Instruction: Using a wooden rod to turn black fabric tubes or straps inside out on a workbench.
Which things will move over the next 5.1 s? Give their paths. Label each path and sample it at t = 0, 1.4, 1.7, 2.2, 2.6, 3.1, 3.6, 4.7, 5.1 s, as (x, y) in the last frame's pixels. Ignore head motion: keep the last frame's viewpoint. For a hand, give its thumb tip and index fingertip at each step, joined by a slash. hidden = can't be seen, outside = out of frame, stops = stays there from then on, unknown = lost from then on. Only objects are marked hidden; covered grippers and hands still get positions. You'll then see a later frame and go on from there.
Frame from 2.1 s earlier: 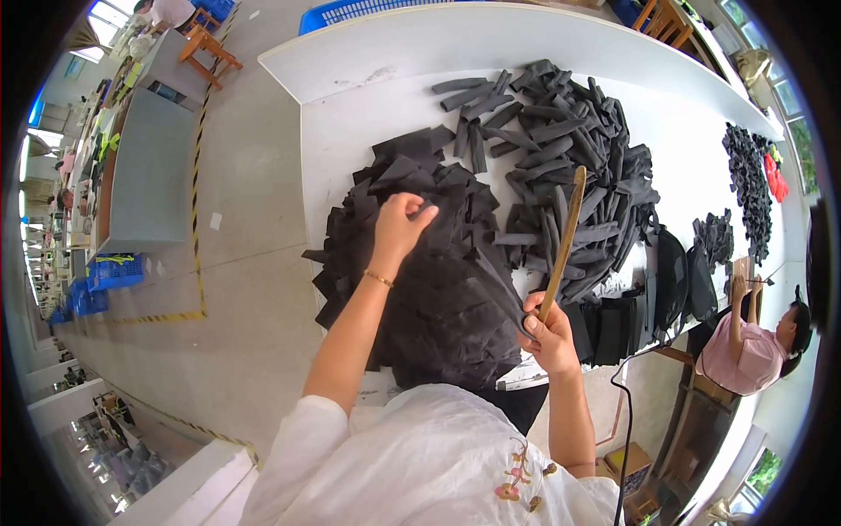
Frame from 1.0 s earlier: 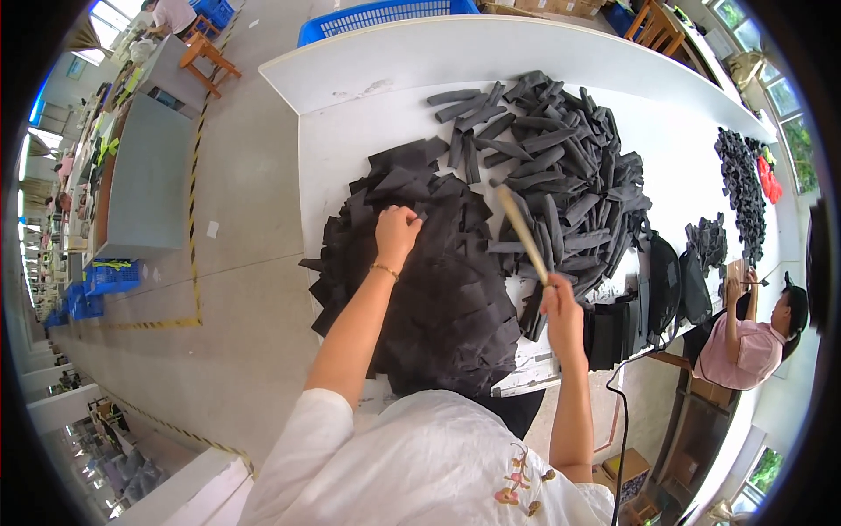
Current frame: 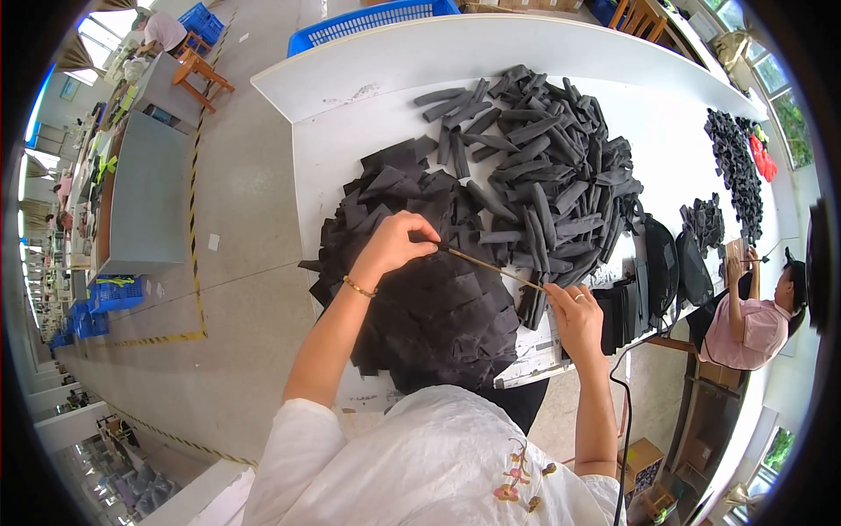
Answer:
wooden rod: (499, 270) (454, 331) (498, 368) (465, 259) (562, 212) (568, 159) (615, 157) (601, 163) (517, 223)
black fabric tube: (428, 242) (422, 279) (402, 256) (466, 296) (501, 288) (506, 261) (535, 217) hidden hidden
left hand: (433, 250)/(433, 241) (421, 240)/(427, 244) (375, 219)/(387, 226) (460, 260)/(464, 256) (504, 298)/(497, 302) (484, 276)/(475, 250) (488, 339)/(488, 352) (432, 221)/(418, 226) (432, 212)/(425, 213)
right hand: (552, 299)/(551, 287) (480, 377)/(481, 376) (505, 401)/(510, 396) (476, 303)/(478, 301) (525, 270)/(521, 273) (542, 230)/(531, 234) (576, 195)/(564, 207) (574, 208)/(577, 200) (542, 276)/(543, 266)

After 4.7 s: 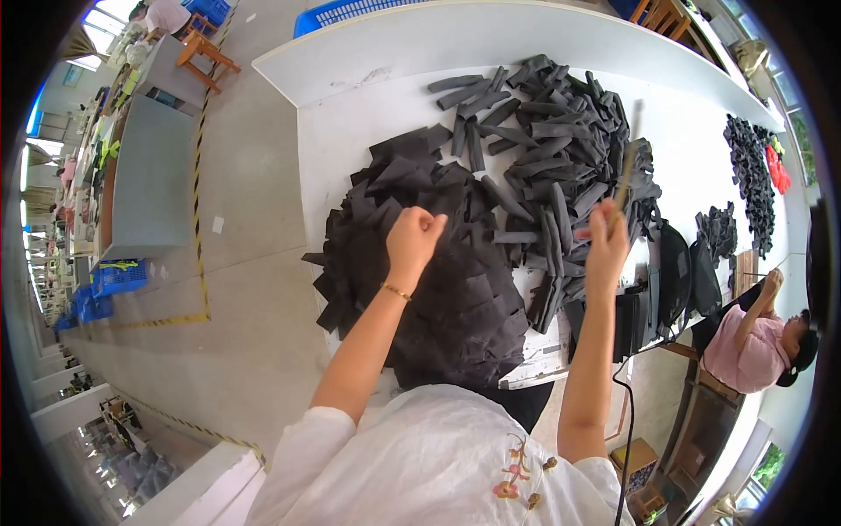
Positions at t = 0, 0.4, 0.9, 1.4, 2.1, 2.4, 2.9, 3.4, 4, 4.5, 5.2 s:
wooden rod: (627, 168) (532, 225) (541, 278) (462, 259) (484, 344) (501, 343) (469, 408) (410, 365) (632, 182) (541, 220) (531, 272)
black fabric tube: hidden (437, 213) (474, 237) (464, 264) (460, 286) (438, 259) (441, 251) (412, 296) hidden hidden hidden
left hand: (442, 218)/(427, 221) (442, 207)/(435, 207) (483, 242)/(483, 237) (465, 260)/(479, 259) (441, 232)/(458, 242) (401, 225)/(436, 239) (423, 202)/(429, 206) (389, 222)/(404, 221) (477, 212)/(464, 212) (459, 190)/(440, 188) (446, 231)/(445, 224)
right hand: (595, 214)/(598, 205) (556, 283)/(557, 272) (592, 314)/(591, 300) (481, 318)/(479, 318) (508, 404)/(508, 402) (521, 395)/(517, 392) (514, 419)/(515, 414) (460, 387)/(464, 382) (605, 235)/(606, 229) (564, 288)/(565, 277) (576, 324)/(578, 311)

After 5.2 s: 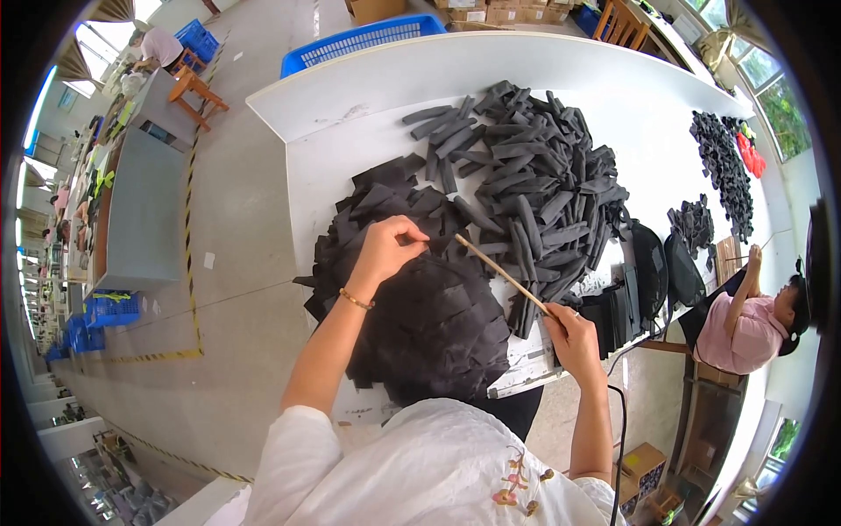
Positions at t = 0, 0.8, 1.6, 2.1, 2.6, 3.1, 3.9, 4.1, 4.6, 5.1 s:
wooden rod: (503, 275) (496, 286) (491, 295) (484, 310) (420, 288) (444, 342) (500, 239) (452, 250) (578, 138) (532, 184)
black fabric tube: (420, 243) (422, 261) (424, 265) (441, 283) (423, 296) (411, 293) (466, 312) (480, 321) (497, 282) hidden
left hand: (423, 243)/(423, 238) (423, 252)/(433, 254) (429, 269)/(431, 261) (444, 286)/(448, 282) (419, 282)/(428, 275) (406, 253)/(415, 252) (443, 275)/(445, 268) (494, 312)/(496, 302) (481, 330)/(490, 345) (333, 309)/(324, 305)
right hand: (551, 318)/(551, 305) (540, 326)/(541, 316) (541, 334)/(541, 322) (524, 337)/(521, 329) (449, 342)/(448, 339) (465, 387)/(463, 383) (483, 301)/(484, 307) (494, 293)/(495, 296) (536, 208)/(531, 209) (526, 237)/(525, 229)

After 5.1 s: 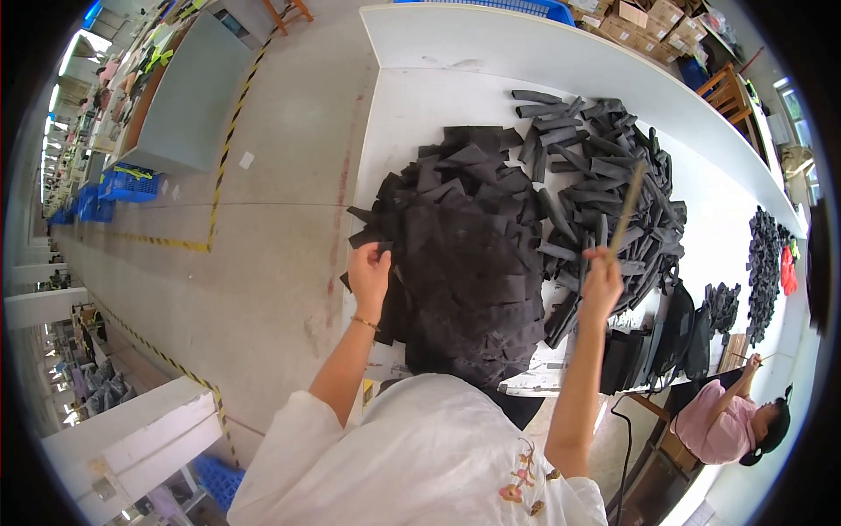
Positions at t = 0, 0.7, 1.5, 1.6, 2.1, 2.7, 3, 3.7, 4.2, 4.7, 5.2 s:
wooden rod: (626, 213) (525, 232) (502, 305) (503, 306) (496, 261) (474, 323) (498, 338) (498, 338) (539, 257) (577, 241) (538, 239)
black fabric tube: (372, 239) (497, 278) (456, 229) (458, 230) (495, 268) (476, 272) (491, 273) (481, 278) (496, 290) (523, 295) (525, 294)
left hand: (386, 252)/(377, 245) (485, 281)/(495, 281) (460, 220)/(463, 224) (467, 227)/(473, 228) (497, 284)/(506, 278) (481, 241)/(492, 247) (479, 232)/(502, 239) (475, 218)/(490, 227) (460, 224)/(468, 230) (516, 301)/(518, 284) (514, 302)/(514, 293)
right hand: (602, 259)/(603, 250) (510, 294)/(510, 291) (526, 359)/(523, 351) (527, 357)/(522, 352) (498, 325)/(488, 324) (481, 375)/(478, 380) (504, 401)/(499, 408) (514, 396)/(511, 404) (509, 317)/(521, 309) (544, 297)/(538, 302) (530, 306)/(531, 307)

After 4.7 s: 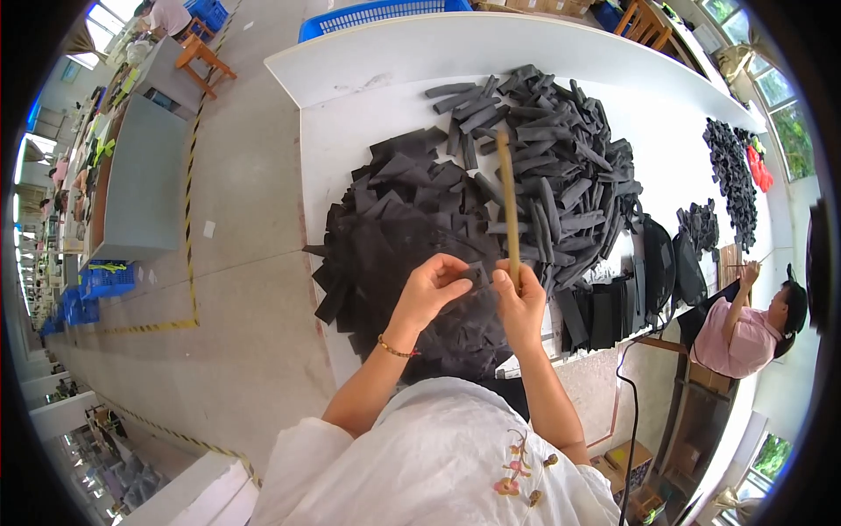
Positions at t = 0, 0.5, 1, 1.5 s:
wooden rod: (511, 210) (474, 221) (503, 215) (476, 225)

